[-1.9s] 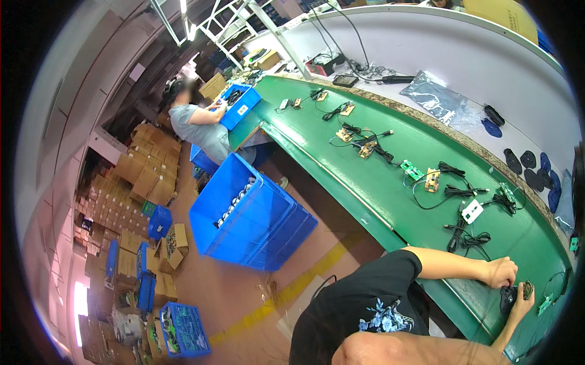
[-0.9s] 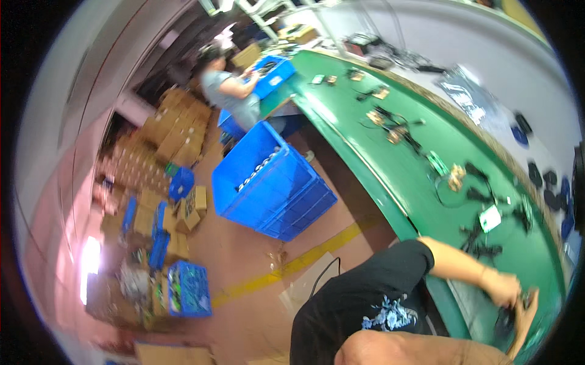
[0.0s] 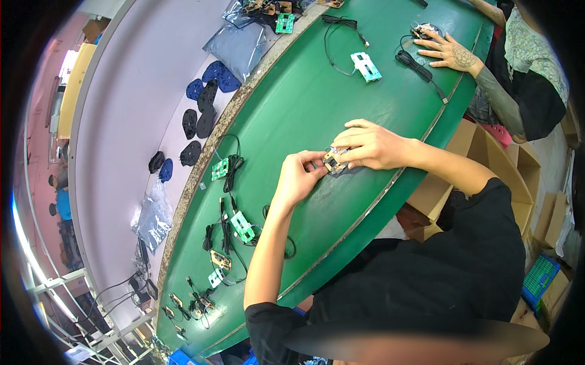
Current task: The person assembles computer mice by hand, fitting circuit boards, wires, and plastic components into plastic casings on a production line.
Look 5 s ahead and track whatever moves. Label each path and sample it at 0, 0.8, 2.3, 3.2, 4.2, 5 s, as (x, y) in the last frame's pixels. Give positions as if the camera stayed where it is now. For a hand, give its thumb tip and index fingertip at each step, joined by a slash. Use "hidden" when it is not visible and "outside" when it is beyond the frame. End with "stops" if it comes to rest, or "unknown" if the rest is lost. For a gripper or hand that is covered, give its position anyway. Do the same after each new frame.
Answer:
tan circuit board with black cable: (335, 161) (338, 160) (316, 128) (339, 138) hidden hidden
black plastic mouse base: (343, 167) (342, 165) (326, 129) (348, 142) hidden hidden
left hand: (325, 170)/(326, 154) (342, 172)/(331, 152) (319, 147)/(313, 132) (333, 154)/(321, 138) (407, 156)/(408, 140) (471, 200)/(476, 185)
right hand: (351, 166)/(339, 159) (355, 162)/(342, 151) outside (357, 139)/(347, 118) (487, 323)/(487, 325) outside

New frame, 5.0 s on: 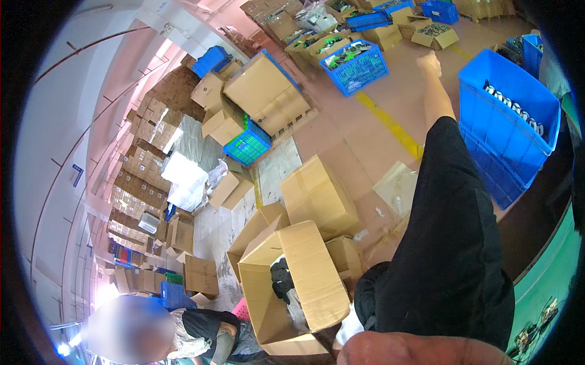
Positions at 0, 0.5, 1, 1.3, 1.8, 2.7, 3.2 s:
left hand: (281, 328)/(273, 332) (284, 341)/(280, 346) outside outside outside stops
right hand: (417, 58)/(429, 51) (432, 52)/(445, 51) (279, 217)/(271, 215) (300, 359)/outside outside outside outside

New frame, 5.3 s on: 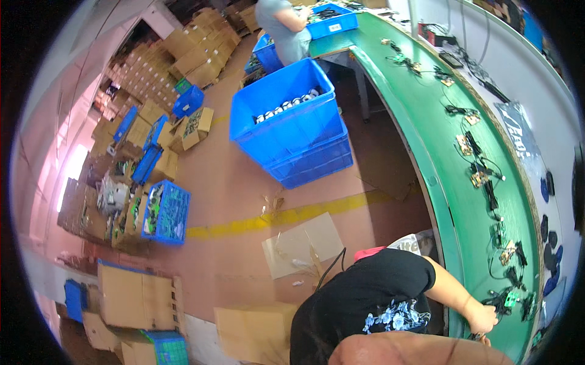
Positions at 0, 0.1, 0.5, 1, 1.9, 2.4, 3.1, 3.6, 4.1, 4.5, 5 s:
tan circuit board with black cable: hidden hidden hidden hidden hidden hidden (489, 343) (482, 350) (474, 361) (479, 336) (469, 355)
left hand: (472, 335)/(478, 329) (475, 335)/(481, 330) (481, 332)/(486, 326) (476, 334)/(482, 327) (466, 336)/(475, 331) (472, 337)/(481, 331) (470, 328)/(478, 322) (461, 337)/(469, 331) (457, 340)/(464, 334) (462, 326)/(472, 326) (465, 345)/(480, 344)
right hand: (472, 344)/(482, 338) (473, 343)/(481, 338) (477, 343)/(485, 335) (477, 340)/(486, 332) (470, 345)/(480, 340) (477, 341)/(483, 340) (489, 343)/(491, 337) (481, 353)/(487, 346) (475, 360)/(483, 354) (475, 340)/(480, 337) (459, 363)/(474, 359)

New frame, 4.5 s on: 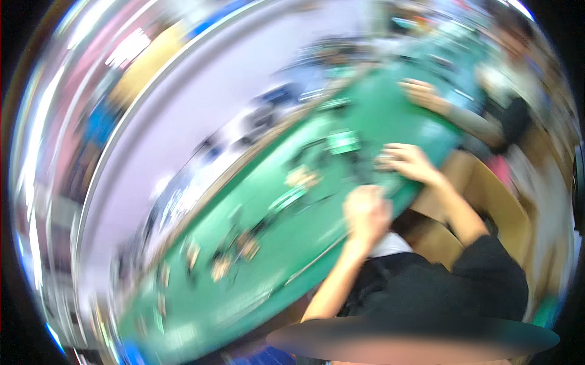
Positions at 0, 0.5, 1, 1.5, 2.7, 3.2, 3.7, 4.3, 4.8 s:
tan circuit board with black cable: (386, 162) (415, 156) (415, 158) (414, 158) (418, 156) (419, 152) (419, 155) (421, 153) (418, 148)
left hand: (384, 201)/(380, 189) (401, 181)/(395, 160) (405, 179)/(397, 164) (404, 177)/(397, 163) (408, 177)/(404, 163) (410, 178)/(402, 158) (410, 177)/(404, 161) (410, 175)/(406, 162) (415, 172)/(414, 167)
right hand: (391, 165)/(386, 158) (419, 170)/(411, 152) (417, 173)/(411, 161) (414, 163)/(408, 154) (419, 165)/(414, 161) (425, 155)/(414, 144) (411, 159)/(406, 161) (427, 167)/(416, 156) (421, 154)/(421, 147)

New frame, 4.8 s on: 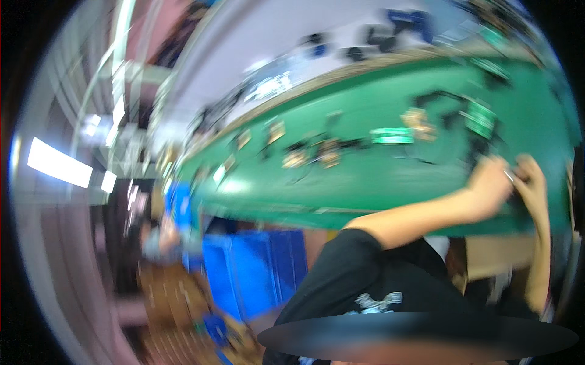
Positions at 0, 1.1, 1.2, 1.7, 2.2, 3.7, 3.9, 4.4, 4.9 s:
tan circuit board with black cable: (515, 175) (525, 179) (524, 180) (519, 176) (568, 191) stops
black plastic mouse base: hidden (524, 189) (524, 190) (519, 183) (568, 203) stops
black plastic mouse base: (355, 54) (355, 54) (355, 54) (355, 54) (355, 54) (376, 169) (395, 179) (414, 175) (423, 176)
small clear plastic lens: hidden hidden hidden hidden hidden hidden (432, 183) (418, 172) (423, 175)
left hand: (497, 193)/(499, 187) (516, 182)/(515, 165) (515, 184)/(514, 167) (491, 200)/(500, 173) (380, 149)/(379, 133) (380, 181)/(385, 154) (391, 193)/(402, 166) (410, 190)/(421, 155) (426, 154)/(427, 117)
right hand: (516, 181)/(521, 174) (528, 181)/(529, 169) (529, 185)/(528, 169) (528, 185)/(533, 168) (391, 85)/(381, 69) (363, 131)/(370, 131) (432, 186)/(436, 184) (419, 176)/(423, 174) (456, 153)/(465, 144)

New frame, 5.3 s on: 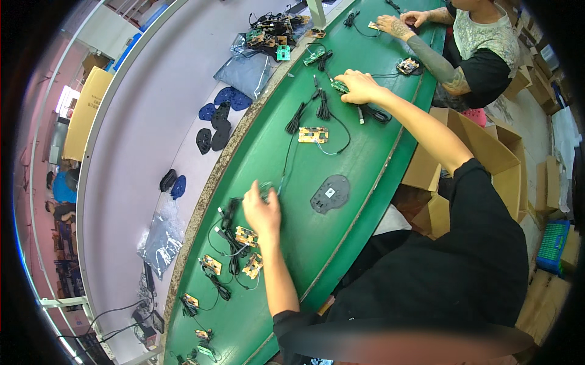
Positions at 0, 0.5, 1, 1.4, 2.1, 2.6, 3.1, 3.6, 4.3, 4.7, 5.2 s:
green and tan circuit board with black cable: (340, 87) (334, 21) (108, 95) (346, 245) (343, 248) (349, 251) (339, 212) (322, 161) (331, 168) (330, 174) (325, 171)
green circuit board with black cable: (266, 191) (256, 208) stops
left hand: (271, 190)/(255, 182) (271, 203)/(247, 194) (247, 184)/(210, 168) (312, 235)/(321, 234) (322, 246)/(329, 239) (314, 231)/(315, 224) (314, 220)/(312, 215) (307, 197)/(304, 194) (320, 202)/(320, 197) (321, 220)/(321, 200) (323, 197)/(323, 192)
right hand: (342, 99)/(335, 77) (332, 31)/(330, 13) (174, 92)/(127, 81) (343, 217)/(341, 215) (356, 247)/(326, 224) (352, 253)/(322, 236) (333, 226)/(328, 215) (314, 173)/(315, 171) (321, 180)/(322, 176) (321, 186)/(319, 178) (323, 180)/(321, 174)

